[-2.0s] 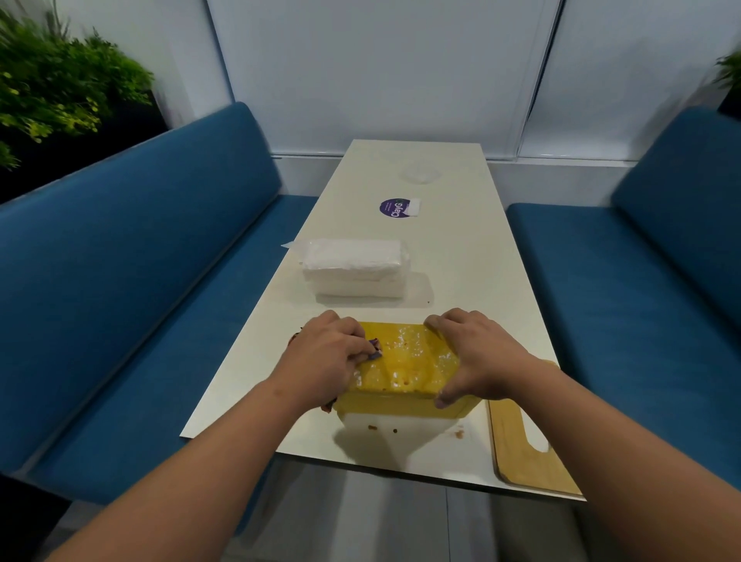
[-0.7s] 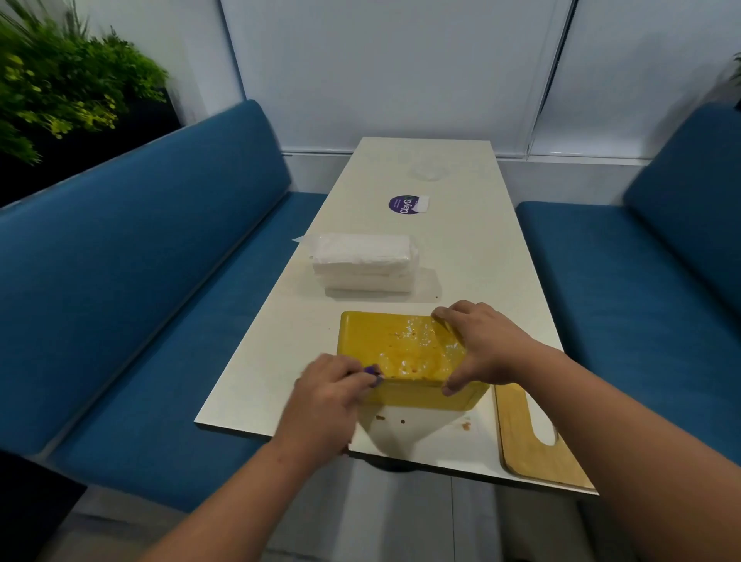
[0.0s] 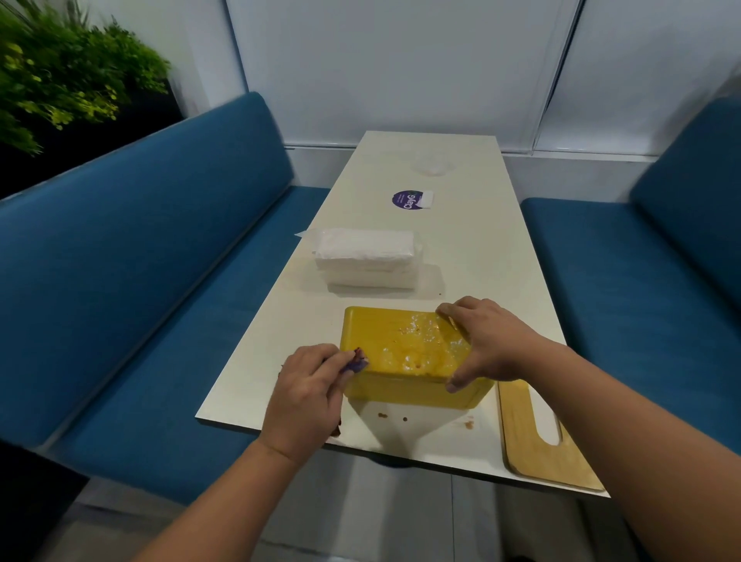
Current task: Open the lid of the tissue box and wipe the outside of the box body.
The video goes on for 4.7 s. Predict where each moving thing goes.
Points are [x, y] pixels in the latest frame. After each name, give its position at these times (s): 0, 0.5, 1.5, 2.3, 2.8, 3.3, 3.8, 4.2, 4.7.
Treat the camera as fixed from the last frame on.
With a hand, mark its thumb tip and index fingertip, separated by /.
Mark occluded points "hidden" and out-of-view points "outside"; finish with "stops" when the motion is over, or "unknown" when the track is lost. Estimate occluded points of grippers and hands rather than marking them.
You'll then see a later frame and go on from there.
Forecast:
orange patterned cloth: [336, 382] [361, 372] [372, 361] [381, 357] [386, 354] [398, 361] [401, 377] [395, 371] [372, 363]
left hand: [348, 367]/[351, 355] [386, 360]/[387, 361] [407, 342]/[411, 344] [419, 321]/[424, 323] [414, 310]/[421, 313] [439, 335]/[439, 343] [434, 367]/[437, 372] [411, 348]/[416, 346] [399, 342]/[408, 335]

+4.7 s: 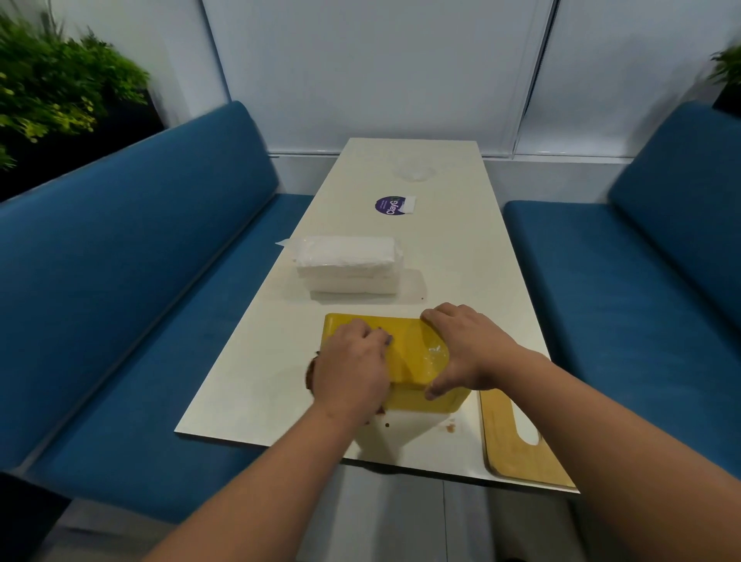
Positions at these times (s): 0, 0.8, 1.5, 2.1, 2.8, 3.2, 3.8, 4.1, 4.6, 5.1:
orange patterned cloth: [350, 370] [368, 361] [399, 387] [388, 360] [407, 366] [415, 355] [373, 388] [414, 372] [356, 364] [337, 372]
left hand: [376, 348]/[386, 341] [406, 334]/[410, 333] [437, 378]/[439, 382] [425, 315]/[432, 316] [447, 331]/[453, 333] [460, 330]/[470, 333] [410, 377]/[417, 378] [459, 354]/[462, 352] [380, 323]/[391, 316] [331, 307]/[338, 311]
right hand: [420, 395]/[418, 311] [451, 401]/[449, 311] [452, 394]/[450, 312] stops

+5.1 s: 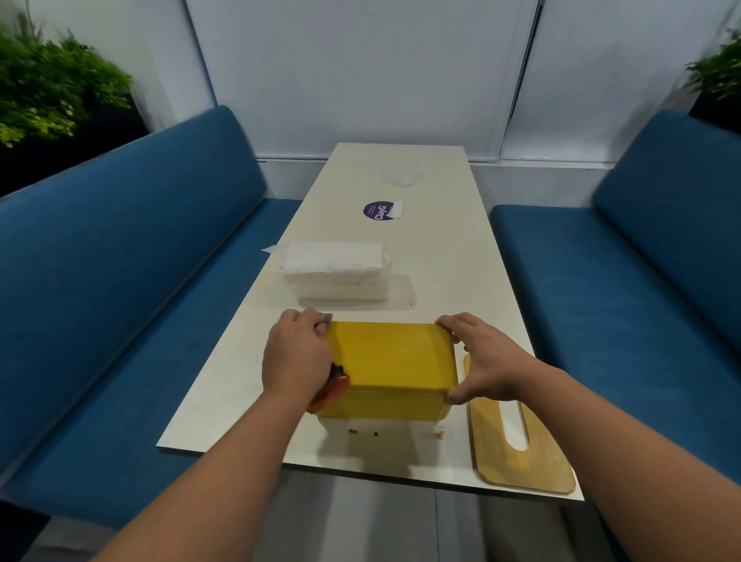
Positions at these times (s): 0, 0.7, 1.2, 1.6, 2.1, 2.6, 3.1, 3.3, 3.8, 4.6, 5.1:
yellow tissue box body: [386, 370] [379, 369] [370, 340] [389, 344] [396, 342] [401, 347] [404, 346] [402, 345] stops
orange patterned cloth: [324, 381] [302, 400] [322, 361] [338, 368] [311, 354] [375, 337] [381, 337] [352, 336] [315, 377] [330, 362] [369, 377]
left hand: [318, 315]/[324, 319] [294, 341]/[304, 343] [309, 304]/[318, 301] [334, 299]/[342, 298] [338, 296]/[348, 290] [435, 297]/[444, 294] [442, 296]/[449, 298] [412, 292]/[422, 292] [351, 334]/[362, 329] [357, 311]/[367, 311] [408, 361]/[422, 361]
right hand: [439, 401]/[433, 320] [344, 395]/[331, 315] [403, 376]/[406, 277] [410, 374]/[423, 283] [422, 379]/[426, 283] [425, 382]/[427, 286] [428, 382]/[432, 287] [429, 382]/[432, 287] [428, 376]/[422, 285] [428, 371]/[423, 283] [427, 367]/[421, 280]

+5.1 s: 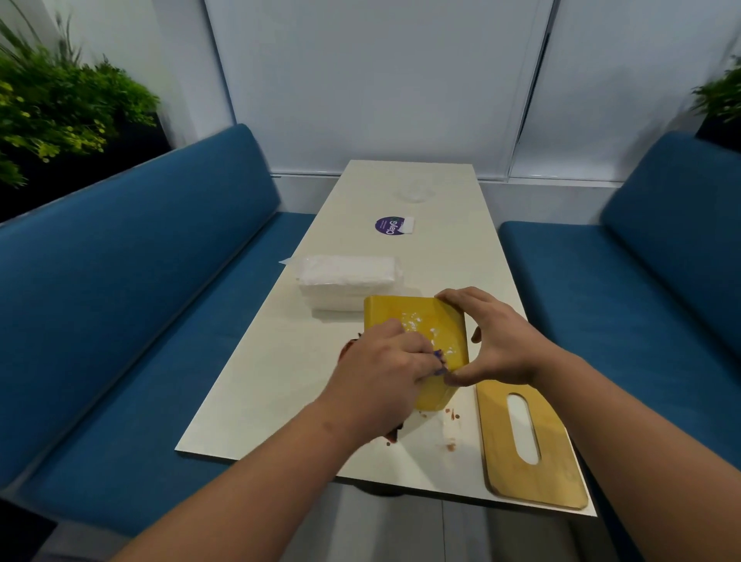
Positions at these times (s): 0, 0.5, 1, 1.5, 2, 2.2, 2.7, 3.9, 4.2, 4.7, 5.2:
orange patterned cloth: [388, 385] [400, 380] [400, 383] [360, 366] [360, 356] [361, 362] [367, 353] [408, 392] [403, 371] [400, 356] [397, 349]
left hand: [425, 370]/[439, 371] [436, 369]/[452, 368] [439, 370]/[455, 368] [392, 322]/[398, 324] [396, 305]/[406, 306] [399, 317]/[403, 323] [409, 295]/[416, 292] [449, 354]/[453, 347] [448, 324]/[455, 318] [447, 305]/[451, 304] [439, 292]/[439, 292]

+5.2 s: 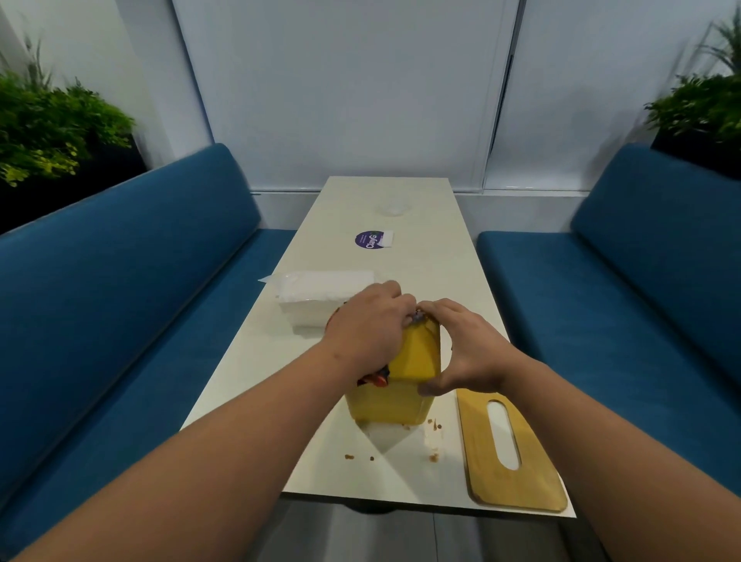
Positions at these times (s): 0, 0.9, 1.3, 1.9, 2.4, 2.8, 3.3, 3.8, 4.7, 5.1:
orange patterned cloth: [374, 363] [364, 364] [352, 371] [328, 409] [331, 370] [377, 372] [374, 363] [341, 363] [370, 396] [342, 353]
left hand: [413, 305]/[413, 305] [407, 358]/[414, 347] [377, 306]/[382, 304] [367, 383]/[360, 391] [371, 369]/[375, 372] [408, 350]/[413, 350] [421, 315]/[428, 314] [372, 311]/[378, 310] [431, 371]/[437, 376] [367, 290]/[371, 291]
right hand: [413, 388]/[411, 306] [414, 386]/[409, 306] [410, 387]/[409, 304] [412, 377]/[411, 301] [411, 368]/[412, 295] [412, 374]/[410, 299] [413, 379]/[409, 307] [409, 383]/[415, 298] [419, 384]/[427, 311] [410, 383]/[429, 309]

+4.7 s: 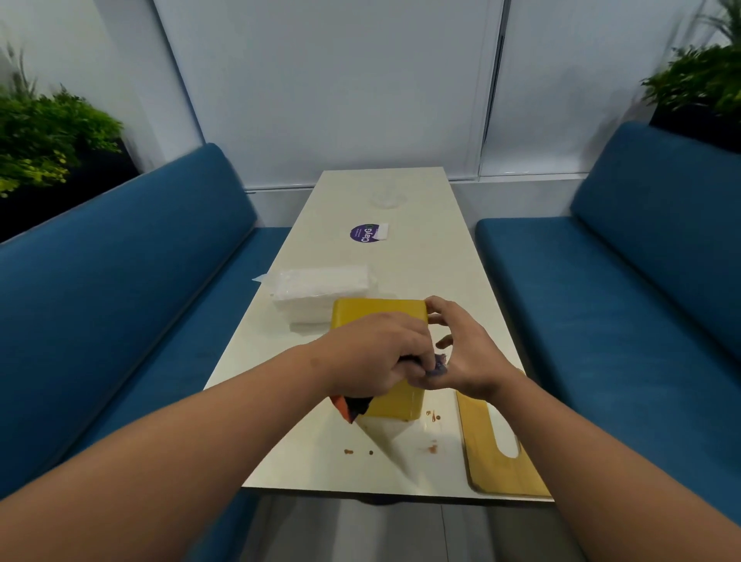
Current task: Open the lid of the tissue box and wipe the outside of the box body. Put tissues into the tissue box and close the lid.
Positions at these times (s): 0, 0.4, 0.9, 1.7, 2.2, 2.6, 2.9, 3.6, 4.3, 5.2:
yellow tissue box body: [381, 357] [382, 356] [386, 338] [369, 397] [379, 409] stops
orange patterned cloth: [359, 392] [332, 349] [284, 383] [264, 422] [249, 405] [384, 334] [434, 305] [441, 334] [428, 331] [428, 331]
left hand: [422, 364]/[428, 369] [356, 285]/[361, 285] [318, 309]/[300, 340] [293, 366]/[282, 388] [298, 338]/[279, 362] [371, 266]/[380, 282] [413, 301]/[411, 298] [404, 321]/[416, 316] [289, 257]/[286, 271] [288, 277]/[291, 295]
right hand: [411, 377]/[419, 303] [403, 376]/[420, 301] [346, 407]/[340, 337] [437, 376]/[438, 381] [434, 353]/[446, 356] [370, 317]/[388, 306] [457, 281]/[446, 291] [463, 313]/[466, 326] [382, 258]/[387, 265] [373, 272]/[373, 280]

